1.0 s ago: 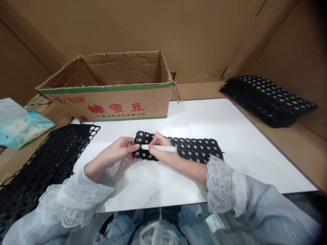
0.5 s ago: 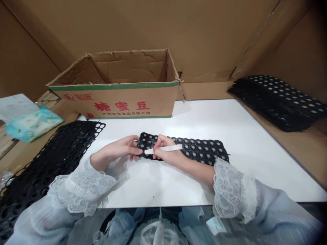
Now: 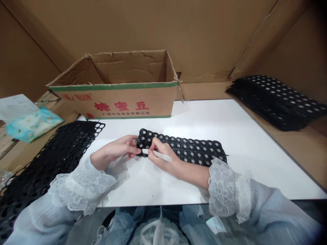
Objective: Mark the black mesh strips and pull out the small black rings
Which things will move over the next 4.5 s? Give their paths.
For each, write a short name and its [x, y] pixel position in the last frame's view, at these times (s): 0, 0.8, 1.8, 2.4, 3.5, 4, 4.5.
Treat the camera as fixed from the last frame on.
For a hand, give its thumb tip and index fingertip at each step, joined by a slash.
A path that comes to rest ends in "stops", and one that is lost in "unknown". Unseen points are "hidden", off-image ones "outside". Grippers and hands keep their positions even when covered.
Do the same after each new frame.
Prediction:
white pen-like tool: [157, 154] [158, 153] [172, 139] [170, 139] [169, 143] [166, 146] [168, 144]
black mesh strip with rings: [181, 149] [183, 150] [181, 151] [178, 153] [178, 151] stops
left hand: [142, 153]/[146, 145] [140, 148]/[136, 153] [144, 134]/[143, 137] [145, 132]/[143, 139] [145, 134]/[143, 141] [147, 143]/[142, 147] [146, 139]/[142, 143]
right hand: [151, 152]/[152, 152] [152, 151]/[155, 152] [160, 133]/[162, 140] [162, 135]/[164, 147] [160, 139]/[165, 150] [156, 143]/[160, 152] [158, 142]/[161, 151]

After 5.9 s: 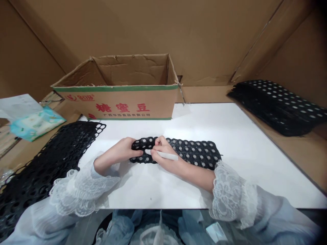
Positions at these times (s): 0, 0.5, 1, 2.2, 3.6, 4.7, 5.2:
white pen-like tool: [162, 154] [159, 157] [166, 149] [162, 158] [168, 147] [174, 149] [174, 151]
black mesh strip with rings: [175, 152] [176, 152] [175, 152] [176, 153] [174, 154] [178, 159] [177, 158]
left hand: [141, 152]/[139, 154] [144, 151]/[142, 153] [142, 145]/[144, 145] [140, 158]/[146, 146] [136, 142]/[135, 140] [153, 143]/[153, 148] [153, 145]/[151, 152]
right hand: [153, 151]/[159, 161] [150, 151]/[154, 157] [157, 145]/[160, 154] [152, 156]/[160, 165] [158, 142]/[158, 151] [163, 145]/[165, 154] [163, 145]/[165, 154]

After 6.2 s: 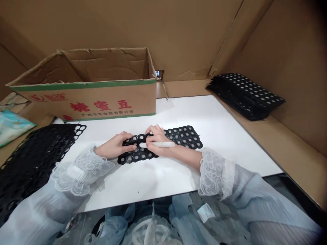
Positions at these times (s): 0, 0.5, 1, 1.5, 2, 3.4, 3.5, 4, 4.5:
white pen-like tool: [157, 144] [157, 142] [159, 138] [160, 140] [157, 143] [153, 145] [152, 143] [148, 146] [158, 137]
right hand: [147, 143]/[150, 149] [144, 139]/[149, 145] [145, 136]/[150, 146] [146, 137]/[150, 148] [144, 139]/[148, 149] [140, 141]/[144, 151] [140, 139]/[144, 150] [140, 142]/[143, 148] [144, 134]/[145, 137]

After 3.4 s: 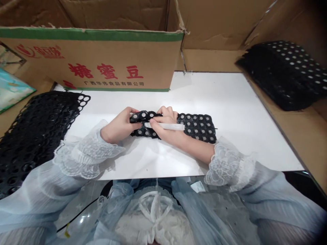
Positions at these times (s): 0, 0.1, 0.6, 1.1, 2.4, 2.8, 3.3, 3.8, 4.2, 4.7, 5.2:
white pen-like tool: [165, 126] [165, 123] [159, 126] [173, 117] [158, 113] [156, 113] [154, 112] [179, 103] [174, 110] [171, 115] [167, 115]
left hand: [143, 124]/[140, 114] [143, 124]/[140, 114] [143, 124]/[142, 117] [140, 119]/[138, 106] [136, 126]/[135, 128] [136, 126]/[134, 127] [136, 125]/[133, 130] [141, 131]/[141, 127] [152, 129]/[148, 130] [152, 130]/[146, 133] [150, 127]/[146, 131]
right hand: [151, 119]/[155, 130] [152, 118]/[154, 130] [150, 121]/[153, 127] [158, 112]/[158, 116] [150, 115]/[153, 114] [150, 115]/[152, 114] [147, 120]/[149, 118] [171, 104]/[175, 103] [168, 111]/[171, 109] [164, 120]/[166, 116] [162, 122]/[163, 119]

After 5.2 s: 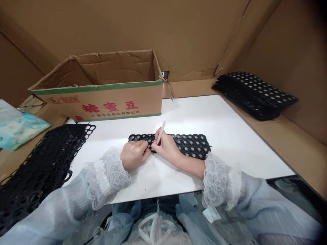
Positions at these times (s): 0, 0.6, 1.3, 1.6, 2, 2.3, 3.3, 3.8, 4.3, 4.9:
white pen-like tool: [160, 135] [166, 135] [168, 134] [172, 133] [170, 141] [168, 145] [168, 143] [168, 141] [162, 146] [165, 142]
black mesh strip with rings: [169, 145] [170, 146] [167, 149] [168, 149] [168, 149] [167, 150] [163, 144] stops
left hand: [147, 147]/[144, 151] [142, 140]/[146, 130] [140, 141]/[144, 138] [145, 137]/[147, 140] [147, 139]/[145, 144] [148, 142]/[146, 148] [143, 145]/[141, 145] [144, 143]/[145, 144] [146, 145]/[141, 147] [148, 153]/[143, 143]
right hand: [156, 142]/[157, 139] [155, 139]/[161, 140] [156, 136]/[159, 143] [159, 131]/[161, 139] [155, 137]/[159, 144] [153, 141]/[157, 147] [153, 141]/[157, 147] [154, 139]/[158, 147] [150, 143]/[154, 148] [152, 144]/[156, 149]

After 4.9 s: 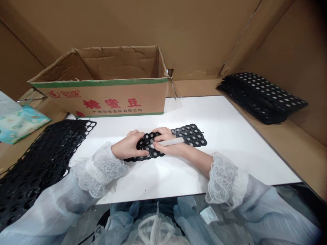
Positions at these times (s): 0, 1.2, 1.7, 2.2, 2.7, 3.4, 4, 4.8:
white pen-like tool: [168, 142] [162, 148] [170, 140] [168, 144] [166, 144] [171, 145] [170, 142] [170, 137]
black mesh strip with rings: [166, 142] [166, 141] [164, 141] [162, 138] [160, 138] [157, 139] [154, 147] [153, 147]
left hand: [149, 152]/[145, 142] [147, 146]/[146, 147] [147, 148]/[150, 144] [144, 150]/[145, 141] [141, 147]/[145, 141] [138, 151]/[143, 147] [140, 149]/[147, 145] [139, 139]/[142, 138]
right hand: [154, 144]/[158, 148] [151, 144]/[153, 145] [155, 140]/[158, 146] [153, 143]/[157, 151] [152, 143]/[157, 150] [155, 141]/[160, 149] [153, 142]/[157, 150] [152, 136]/[154, 145]

